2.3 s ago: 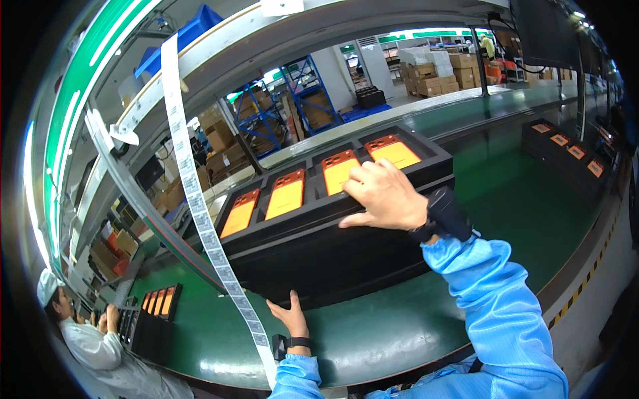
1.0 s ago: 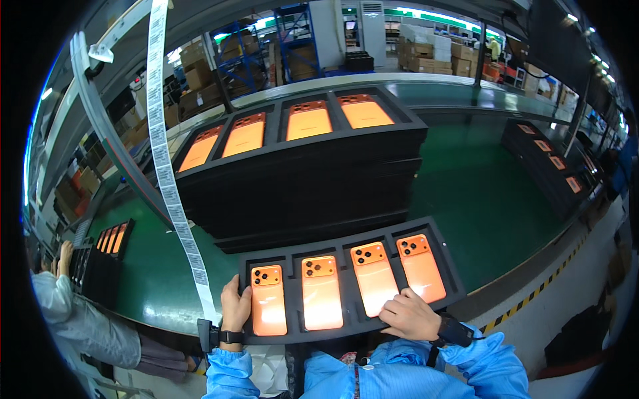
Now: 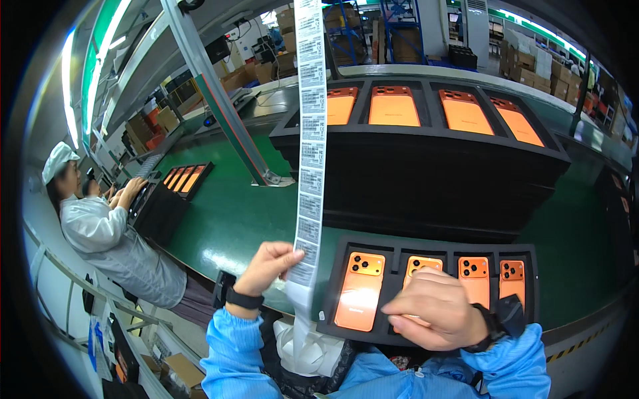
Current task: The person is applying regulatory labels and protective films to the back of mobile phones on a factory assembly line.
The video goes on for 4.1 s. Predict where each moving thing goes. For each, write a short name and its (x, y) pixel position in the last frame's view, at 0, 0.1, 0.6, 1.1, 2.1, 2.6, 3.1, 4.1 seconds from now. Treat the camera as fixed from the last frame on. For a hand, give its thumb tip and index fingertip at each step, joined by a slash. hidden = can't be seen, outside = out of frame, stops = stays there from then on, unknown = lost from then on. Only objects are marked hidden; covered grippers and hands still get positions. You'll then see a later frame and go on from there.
long white strip of labels: (313, 155) (291, 159) (296, 211) (306, 213) (313, 195) stops
small printed regulatory label: hidden hidden (303, 326) (312, 327) (380, 279) (382, 271) (383, 270) (358, 294)
left hand: (301, 255)/(306, 260) (302, 268)/(307, 277) (296, 325)/(309, 330) (304, 323)/(317, 328) (328, 324)/(343, 315) (329, 327)/(336, 321) (326, 330)/(336, 323) (361, 241)/(361, 237)
right hand: (392, 317)/(388, 307) (362, 314)/(363, 305) (315, 343)/(308, 323) (328, 340)/(320, 329) (390, 281)/(392, 276) (390, 275)/(391, 272) (391, 274)/(392, 272) (365, 298)/(370, 294)

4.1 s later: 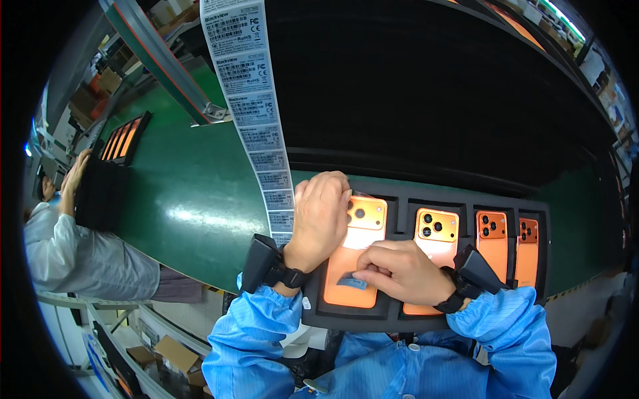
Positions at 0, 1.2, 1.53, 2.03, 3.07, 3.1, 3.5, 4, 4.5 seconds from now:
long white strip of labels: (260, 135) (260, 135) (260, 135) (260, 135) (263, 114) (261, 113) (195, 122) (206, 124) (259, 82)
small printed regulatory label: hidden hidden hidden hidden hidden hidden (273, 326) (314, 313) (449, 284)
left hand: (344, 195)/(344, 190) (340, 196)/(339, 193) (341, 193)/(340, 191) (340, 192)/(339, 190) (285, 268)/(274, 241) (286, 273)/(284, 253) (260, 308)/(267, 294) (262, 308)/(267, 295) (385, 316)/(409, 296)
right hand: (360, 277)/(366, 271) (356, 267)/(362, 262) (356, 264)/(361, 259) (355, 270)/(362, 261) (339, 307)/(331, 296) (335, 302)/(328, 289) (290, 338)/(280, 324) (310, 350)/(297, 347) (459, 290)/(462, 275)

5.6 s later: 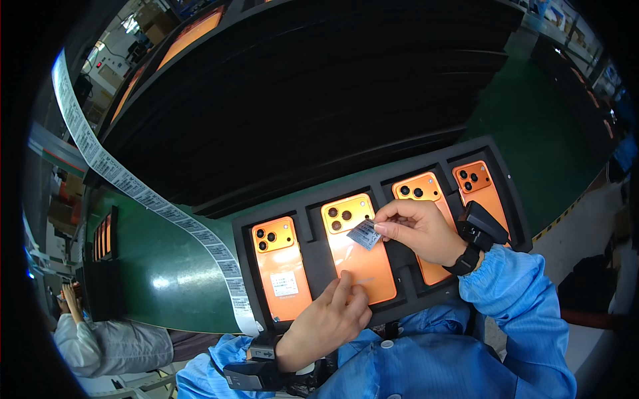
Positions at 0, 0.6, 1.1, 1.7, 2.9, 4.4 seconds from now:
long white strip of labels: (136, 190) (136, 190) (136, 190) (136, 190) (136, 190) (121, 213)
small printed regulatory label: (364, 234) (368, 224) (361, 269) stops
left hand: (349, 315)/(352, 304) (355, 281)/(355, 272) (316, 190)/(315, 191) (321, 190)/(319, 192) (321, 193)/(319, 193) (224, 336)/(226, 326)
right hand: (378, 228)/(373, 225) (379, 220)/(373, 217) (364, 262)/(367, 256) (361, 263)/(368, 257) (365, 266)/(367, 257) (256, 367)/(239, 352)

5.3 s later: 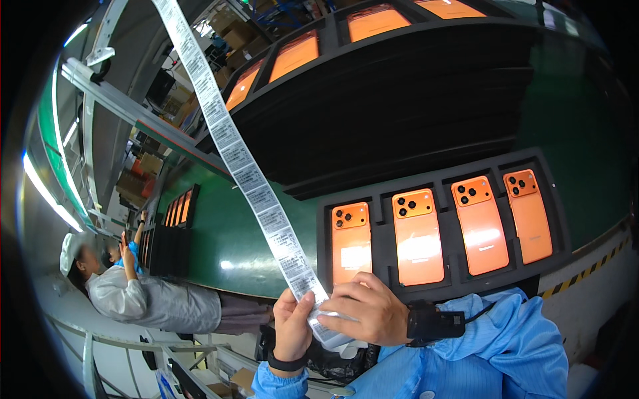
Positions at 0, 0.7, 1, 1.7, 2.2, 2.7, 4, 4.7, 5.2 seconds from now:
long white strip of labels: (245, 172) (243, 175) (245, 166) (263, 138) stops
small printed regulatory label: (319, 307) (331, 312) (406, 285) (488, 220) (491, 203) (483, 233) (477, 241) (474, 241) (484, 232)
left hand: (308, 296)/(313, 288) (314, 297)/(318, 288) (315, 282)/(280, 256) (467, 283)/(473, 273) (453, 285)/(459, 277) (452, 185)/(454, 180) (451, 175)/(449, 173) (451, 175)/(450, 171) (453, 217)/(449, 182)
right hand: (336, 323)/(325, 317) (346, 331)/(343, 326) (425, 289)/(422, 280) (500, 219)/(500, 212) (497, 200)/(493, 198) (486, 228)/(485, 223) (475, 236)/(479, 233) (472, 250)/(465, 221) (470, 249)/(456, 200)

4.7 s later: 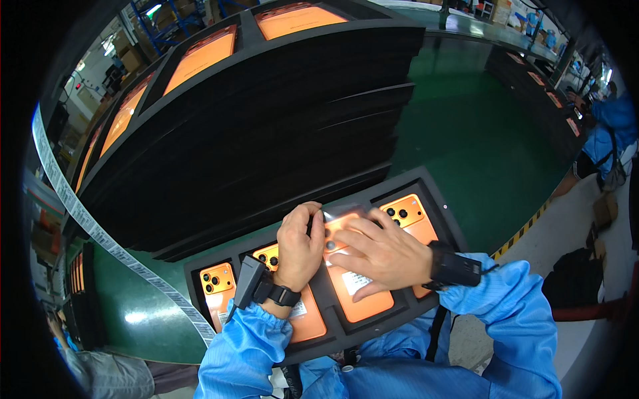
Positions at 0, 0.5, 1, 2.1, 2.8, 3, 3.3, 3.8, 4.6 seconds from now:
long white strip of labels: (96, 231) (96, 231) (108, 210) (103, 241) (109, 240) (102, 233) (90, 229) stops
small printed regulatory label: hidden hidden hidden (217, 367) (227, 382) (264, 377) (428, 251) (438, 232) (428, 228)
left hand: (319, 216)/(318, 211) (321, 272)/(314, 229) (200, 313)/(196, 302) (205, 355)/(203, 344) (204, 349)/(204, 344) (192, 338)/(174, 331) (335, 318)/(331, 291) (413, 290)/(417, 271) (406, 293)/(405, 286)
right hand: (358, 289)/(342, 263) (353, 293)/(323, 250) (246, 331)/(235, 320) (240, 381)/(223, 381) (251, 389)/(237, 392) (288, 374)/(275, 376) (442, 251)/(444, 225) (449, 228)/(450, 219) (438, 223)/(438, 218)

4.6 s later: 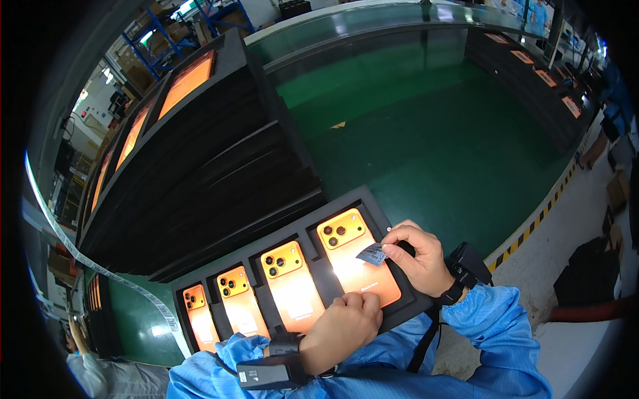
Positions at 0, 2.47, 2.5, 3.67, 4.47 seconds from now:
black foam tray of orange phones: (114, 158) (114, 158) (114, 158) (114, 158) (165, 301)
small printed regulatory label: (372, 254) (364, 282) (364, 283) hidden hidden
left hand: (359, 319)/(359, 310) (317, 217)/(316, 214) (317, 217)/(316, 215) (313, 228)/(316, 230) (138, 343)/(136, 338)
right hand: (384, 248)/(385, 243) (363, 277)/(370, 271) (363, 278)/(369, 271) (170, 195)/(138, 148) (295, 349)/(268, 348)

